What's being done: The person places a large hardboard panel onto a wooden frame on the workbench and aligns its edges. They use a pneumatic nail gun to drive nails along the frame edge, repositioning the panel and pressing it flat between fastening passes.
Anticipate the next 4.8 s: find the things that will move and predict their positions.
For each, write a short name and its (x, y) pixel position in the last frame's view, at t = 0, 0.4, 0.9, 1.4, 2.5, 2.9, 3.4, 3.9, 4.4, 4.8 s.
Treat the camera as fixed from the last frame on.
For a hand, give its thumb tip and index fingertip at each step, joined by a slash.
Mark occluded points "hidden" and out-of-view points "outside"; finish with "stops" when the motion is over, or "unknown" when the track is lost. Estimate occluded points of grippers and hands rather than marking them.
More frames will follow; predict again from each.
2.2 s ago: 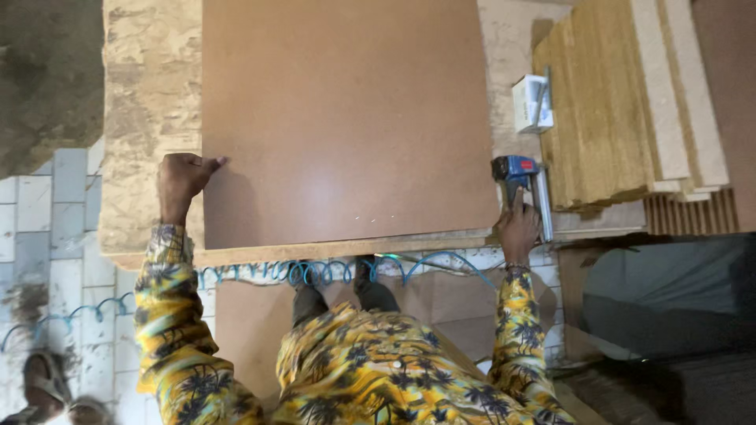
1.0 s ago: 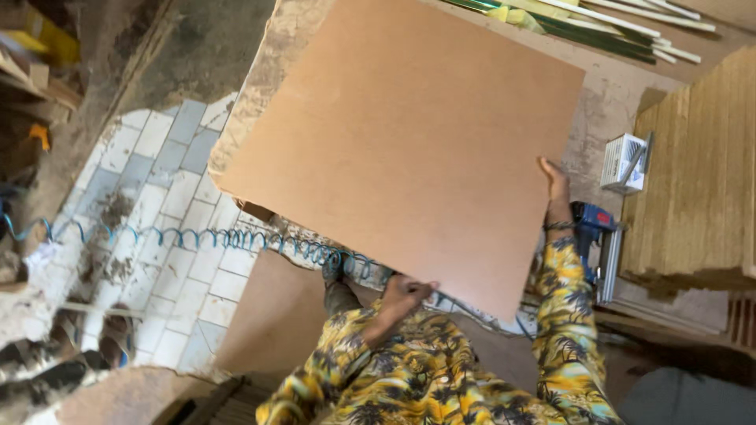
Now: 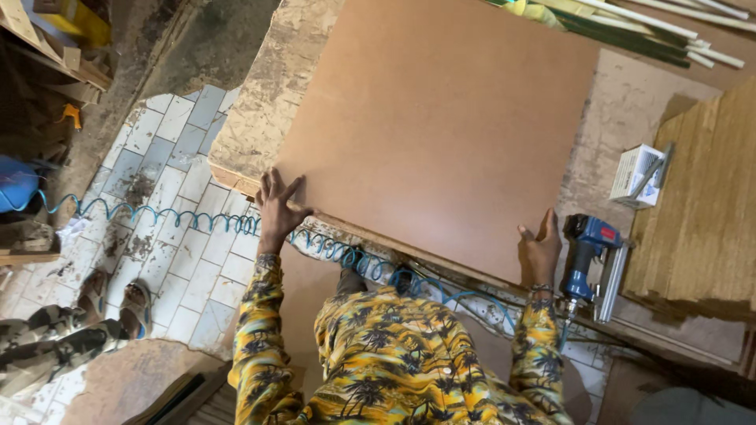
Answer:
large brown hardboard panel: (437, 124) (443, 129) (441, 122) (455, 130) (455, 130) (455, 130) (455, 130) (413, 144) (406, 138) (419, 141)
pale particleboard strip: hidden hidden hidden hidden hidden hidden (428, 207) (438, 295) (438, 258) (420, 250)
left hand: (319, 212)/(303, 176) (320, 202)/(303, 170) (323, 197)/(300, 167) (371, 292)/(368, 279) (347, 309)/(346, 305) (351, 254)/(353, 246) (401, 217)/(400, 183) (377, 260)/(397, 242) (365, 216)/(373, 213) (341, 222)/(359, 197)
right hand: (521, 227)/(553, 209) (520, 223)/(556, 203) (525, 218)/(553, 201) (423, 311)/(420, 307) outside unknown

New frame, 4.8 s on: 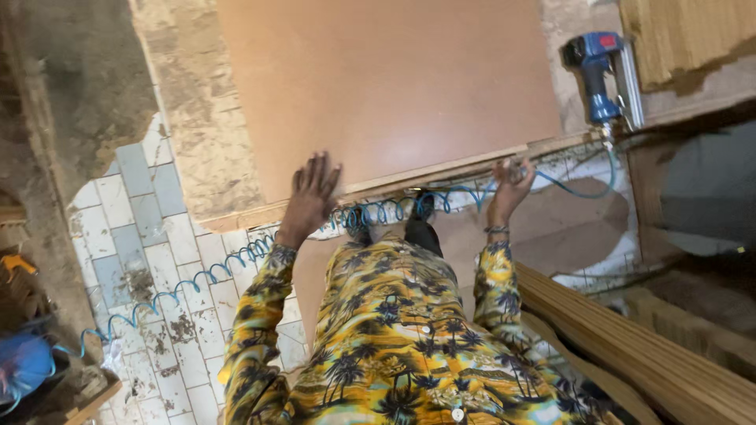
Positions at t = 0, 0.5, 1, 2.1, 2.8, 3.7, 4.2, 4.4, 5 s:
large brown hardboard panel: (390, 65) (397, 85) stops
pale particleboard strip: (425, 174) (423, 178) (415, 185) (425, 182) (423, 181) (419, 184) (416, 185) (417, 182) (410, 181)
left hand: (339, 198)/(340, 163) (333, 201)/(337, 171) (328, 203)/(338, 174) (325, 201)/(347, 174) (327, 200)/(345, 174) (323, 202)/(343, 182) (321, 209)/(342, 184) (314, 203)/(335, 181) (311, 208)/(311, 171)
right hand: (506, 154)/(517, 151) (521, 147)/(526, 146) (517, 149)/(520, 149) (522, 147)/(525, 145) (520, 148)/(522, 146) (512, 153)/(516, 151) stops

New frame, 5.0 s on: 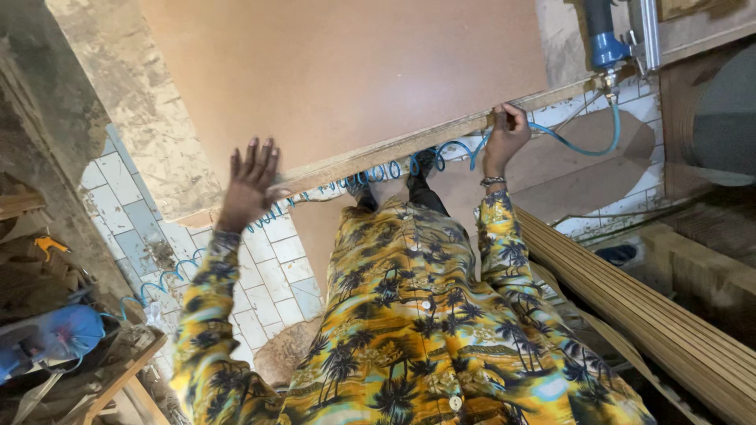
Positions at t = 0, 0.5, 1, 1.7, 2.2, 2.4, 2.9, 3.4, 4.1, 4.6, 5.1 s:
large brown hardboard panel: (348, 65) (348, 65) (348, 65) (348, 65) (348, 65) (348, 65) (348, 65) (348, 65) (348, 65) (348, 65) outside
blue pneumatic nail gun: (606, 26) (606, 26) (606, 26) (606, 26) outside outside (562, 61) (439, 133) (414, 130) (545, 26) outside
left hand: (284, 186)/(277, 148) (294, 176)/(287, 148) (299, 173)/(292, 150) (292, 172)/(291, 148) (354, 148)/(304, 124) (369, 132)/(321, 110) (367, 134)/(337, 113) (360, 144)/(350, 120) (376, 136)/(362, 114) (375, 134)/(354, 112) (223, 91)/(196, 113)
right hand: (498, 104)/(502, 104) (504, 104)/(509, 104) (503, 108)/(518, 101) (502, 106)/(516, 79) (576, 18)/outside outside (620, 34)/(596, 48) (488, 125)/(487, 147) (459, 113)/(465, 138) (554, 26)/(574, 39) (448, 103)/(435, 122)

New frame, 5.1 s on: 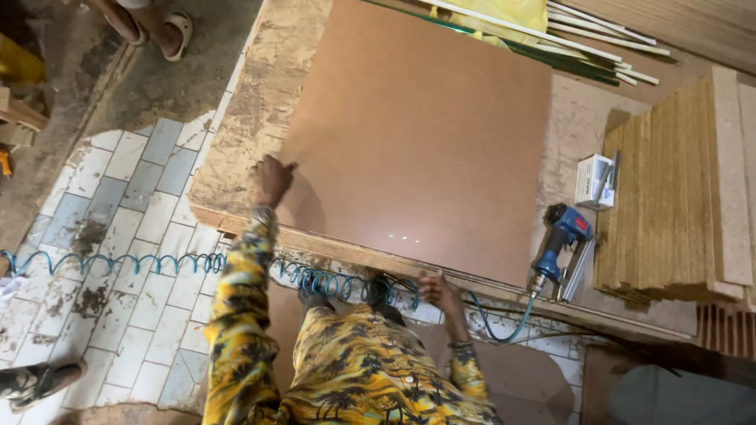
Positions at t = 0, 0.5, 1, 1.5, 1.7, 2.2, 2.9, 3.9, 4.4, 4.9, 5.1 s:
large brown hardboard panel: (419, 142) (357, 153) (396, 175) (399, 169) (411, 153) (416, 150) stops
pale particleboard strip: hidden hidden hidden hidden hidden hidden hidden hidden (384, 224) (411, 304) (428, 308)
left hand: (300, 163)/(270, 163) (239, 230)/(246, 238) (423, 341)/(425, 340) (280, 239)/(270, 219) (292, 211)/(278, 191) (290, 202)/(275, 184) (284, 194)/(268, 179) (276, 208)/(254, 184) (359, 238)/(354, 201) (367, 320)/(368, 286) (322, 252)/(291, 221)
right hand: (442, 269)/(424, 277) (425, 265)/(420, 248) (524, 173)/(525, 161) (499, 238)/(513, 221) (505, 222)/(520, 206) (507, 214)/(520, 198) (649, 175)/(689, 158) unknown

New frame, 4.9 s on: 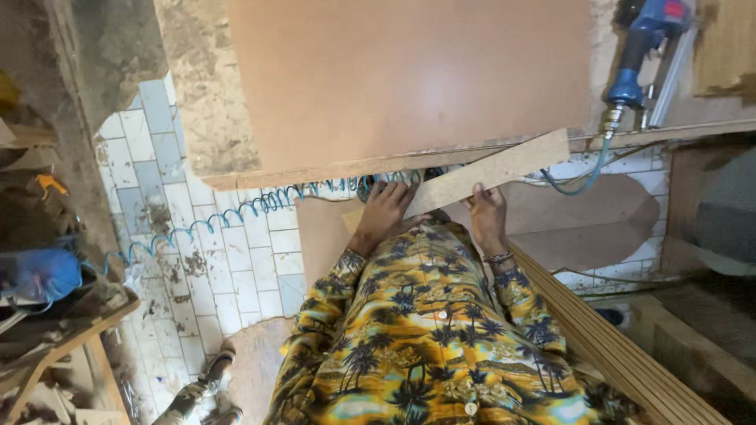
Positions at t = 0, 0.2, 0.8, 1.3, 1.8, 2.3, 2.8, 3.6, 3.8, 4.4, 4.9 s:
large brown hardboard panel: (411, 65) (411, 65) (405, 57) (400, 52) (400, 52) (406, 71) (399, 74) (396, 84) (394, 80) (399, 79) (400, 73)
pale particleboard strip: (461, 182) (481, 177) (448, 151) (438, 148) (436, 157) (440, 152) (436, 144) (424, 155) (418, 155) (420, 148) (420, 143)
left hand: (418, 215)/(407, 181) (347, 162)/(300, 143) (230, 115)/(248, 123) (327, 169)/(297, 132) (347, 186)/(325, 132) (314, 172)/(266, 138) (286, 164)/(261, 136) (320, 175)/(268, 141) (312, 174)/(267, 142) (308, 162)/(269, 141) (307, 163)/(270, 140)
right hand: (478, 187)/(476, 180) (495, 182)/(496, 181) (471, 152)/(472, 152) (500, 149)/(510, 148) (538, 142)/(555, 134) (525, 147)/(551, 128) (524, 138)/(546, 134) (518, 146)/(552, 129) (527, 144)/(552, 127) (520, 135)/(551, 114) (536, 132)/(566, 92)

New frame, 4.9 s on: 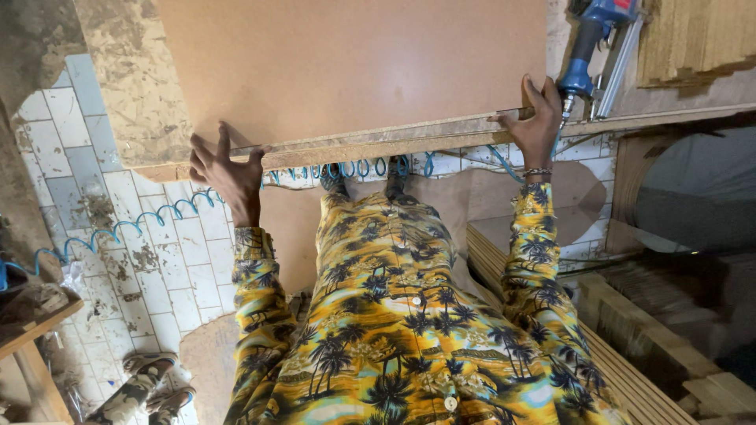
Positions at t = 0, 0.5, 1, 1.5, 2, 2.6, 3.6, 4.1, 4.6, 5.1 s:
large brown hardboard panel: (360, 53) (358, 52) (352, 49) (352, 49) (352, 49) (352, 49) (352, 49) outside outside (368, 36)
blue pneumatic nail gun: (594, 38) (594, 38) (593, 29) (620, 14) (517, 111) (448, 121) (430, 94) (599, 28) stops
left hand: (265, 150)/(222, 125) (267, 145)/(222, 126) (270, 143)/(227, 122) (276, 136)/(236, 115) (299, 139)/(272, 109) (374, 138)/(352, 71) (374, 128)/(351, 57) (237, 45)/(178, 35) (194, 88)/(203, 112) (431, 201)/(438, 186)
right hand: (498, 119)/(526, 79) (485, 113)/(522, 81) (560, 74)/(586, 54) (610, 25)/(613, 11) (554, 89)/(526, 111) (474, 120)/(481, 145) (454, 93)/(467, 111) (563, 40)/(599, 27) (444, 116)/(425, 100) outside

